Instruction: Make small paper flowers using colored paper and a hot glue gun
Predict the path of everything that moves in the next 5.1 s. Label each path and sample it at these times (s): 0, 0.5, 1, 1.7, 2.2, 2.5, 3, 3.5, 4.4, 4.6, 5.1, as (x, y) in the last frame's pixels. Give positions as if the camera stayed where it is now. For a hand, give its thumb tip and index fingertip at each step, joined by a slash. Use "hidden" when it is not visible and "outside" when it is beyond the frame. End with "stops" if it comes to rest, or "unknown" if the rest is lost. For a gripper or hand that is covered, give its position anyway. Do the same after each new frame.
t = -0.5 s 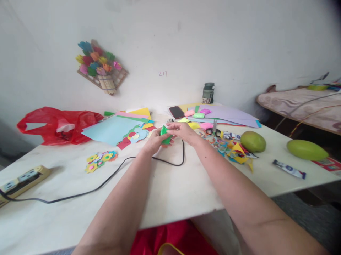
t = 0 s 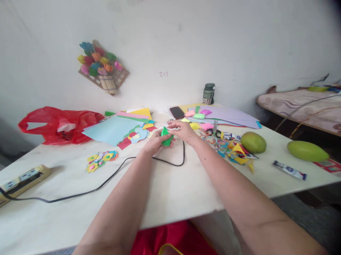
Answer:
left hand: (172, 135)/(171, 133) (173, 136)/(172, 133) (172, 134)/(173, 132) (172, 134)/(172, 133) (174, 135)/(173, 133) (172, 132)/(172, 131) (172, 133)/(169, 130) (170, 133)/(168, 131) (172, 136)/(172, 132) (173, 136)/(173, 132) (165, 126)/(170, 129)
right hand: (169, 132)/(167, 128) (169, 132)/(165, 130) (168, 132)/(166, 130) (168, 132)/(164, 128) (168, 132)/(166, 132) (174, 124)/(172, 123) (169, 128)/(169, 129) (170, 132)/(167, 132) (168, 131)/(162, 128) (167, 133)/(162, 131) (173, 125)/(173, 129)

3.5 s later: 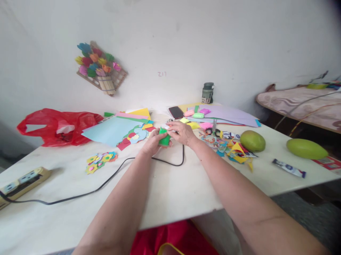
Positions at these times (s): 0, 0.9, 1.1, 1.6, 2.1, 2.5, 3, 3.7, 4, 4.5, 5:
green paper piece: (165, 137) (166, 138) (166, 139) (165, 137) (165, 137) (166, 138) (166, 138) (169, 140) (170, 140) (171, 140) (171, 138)
left hand: (169, 133)/(167, 131) (171, 136)/(171, 132) (171, 136)/(172, 132) (164, 126)/(169, 129) (164, 126)/(168, 129) (165, 127)/(166, 130) (166, 128)/(164, 131) (169, 131)/(164, 135) (164, 126)/(166, 132) (169, 133)/(167, 135) (168, 132)/(169, 131)
right hand: (168, 132)/(166, 132) (166, 131)/(161, 128) (166, 133)/(161, 131) (172, 125)/(171, 129) (167, 128)/(171, 130) (168, 129)/(171, 132) (168, 129)/(169, 131) (170, 132)/(171, 134) (170, 132)/(172, 134) (170, 131)/(172, 133) (171, 129)/(172, 131)

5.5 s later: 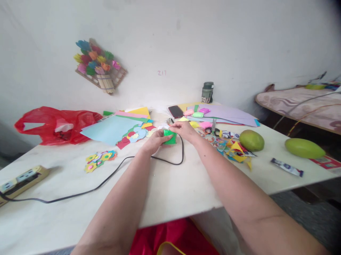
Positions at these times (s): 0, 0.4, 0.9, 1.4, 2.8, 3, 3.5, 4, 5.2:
left hand: (173, 137)/(173, 134) (173, 136)/(172, 133) (170, 135)/(166, 130) (168, 132)/(162, 130) (171, 130)/(168, 130) (172, 131)/(169, 130) (176, 134)/(173, 128) (175, 136)/(174, 135) (168, 127)/(170, 131)
right hand: (170, 129)/(169, 130) (170, 129)/(171, 131) (171, 133)/(168, 134) (171, 132)/(166, 127) (178, 133)/(168, 128) (175, 129)/(169, 127) (172, 127)/(175, 129) stops

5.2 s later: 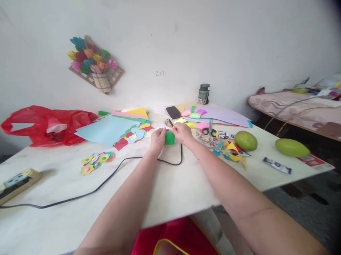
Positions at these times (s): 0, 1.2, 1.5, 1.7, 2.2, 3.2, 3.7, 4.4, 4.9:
green paper piece: (169, 138) (169, 138) (168, 137) (169, 136) (150, 126) (159, 132) (162, 135) stops
white hot glue gun: hidden hidden hidden hidden (163, 127) (183, 119) (182, 120) (180, 122) (180, 122)
right hand: (171, 129)/(172, 132) (168, 129)/(170, 132) (169, 129)/(171, 132) (169, 128)/(171, 130) (170, 132)/(169, 127) (178, 124)/(181, 126) (178, 129)/(183, 132) stops

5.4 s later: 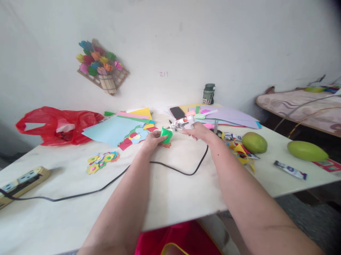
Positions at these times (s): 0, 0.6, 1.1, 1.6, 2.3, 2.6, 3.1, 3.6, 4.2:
green paper piece: (167, 136) (164, 135) (162, 133) (162, 132) (143, 119) (163, 126) (171, 134) (167, 133) (163, 131)
white hot glue gun: (184, 123) (184, 123) (184, 123) (186, 122) (166, 129) (167, 129) (170, 130) (174, 131) (174, 131)
left hand: (168, 136)/(166, 134) (166, 135)/(164, 133) (164, 133)/(162, 131) (164, 133)/(162, 131) (145, 119)/(143, 118) (163, 126)/(162, 123) (172, 135)/(172, 133) (167, 133)/(167, 131) (164, 131)/(164, 130)
right hand: (181, 132)/(186, 132) (182, 132)/(189, 132) (183, 132)/(189, 133) (184, 131)/(190, 132) (171, 133)/(169, 129) (171, 131)/(169, 130) (185, 116)/(170, 126) (182, 122)/(177, 124) (180, 126)/(178, 128)

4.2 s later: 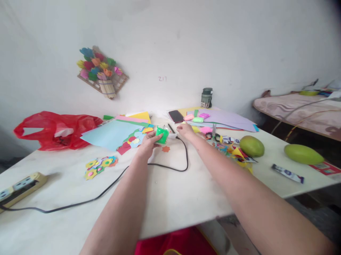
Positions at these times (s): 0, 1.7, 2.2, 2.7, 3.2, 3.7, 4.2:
white hot glue gun: (171, 135) (172, 128) (171, 136) stops
left hand: (162, 135)/(162, 134) (155, 132)/(156, 131) (158, 133)/(159, 132) (163, 135)/(164, 134) stops
right hand: (178, 129)/(176, 132) (172, 132)/(172, 129) (170, 126)/(165, 129) (177, 121)/(165, 128) (177, 122)/(164, 128) (180, 121)/(172, 118) (177, 123)/(172, 116)

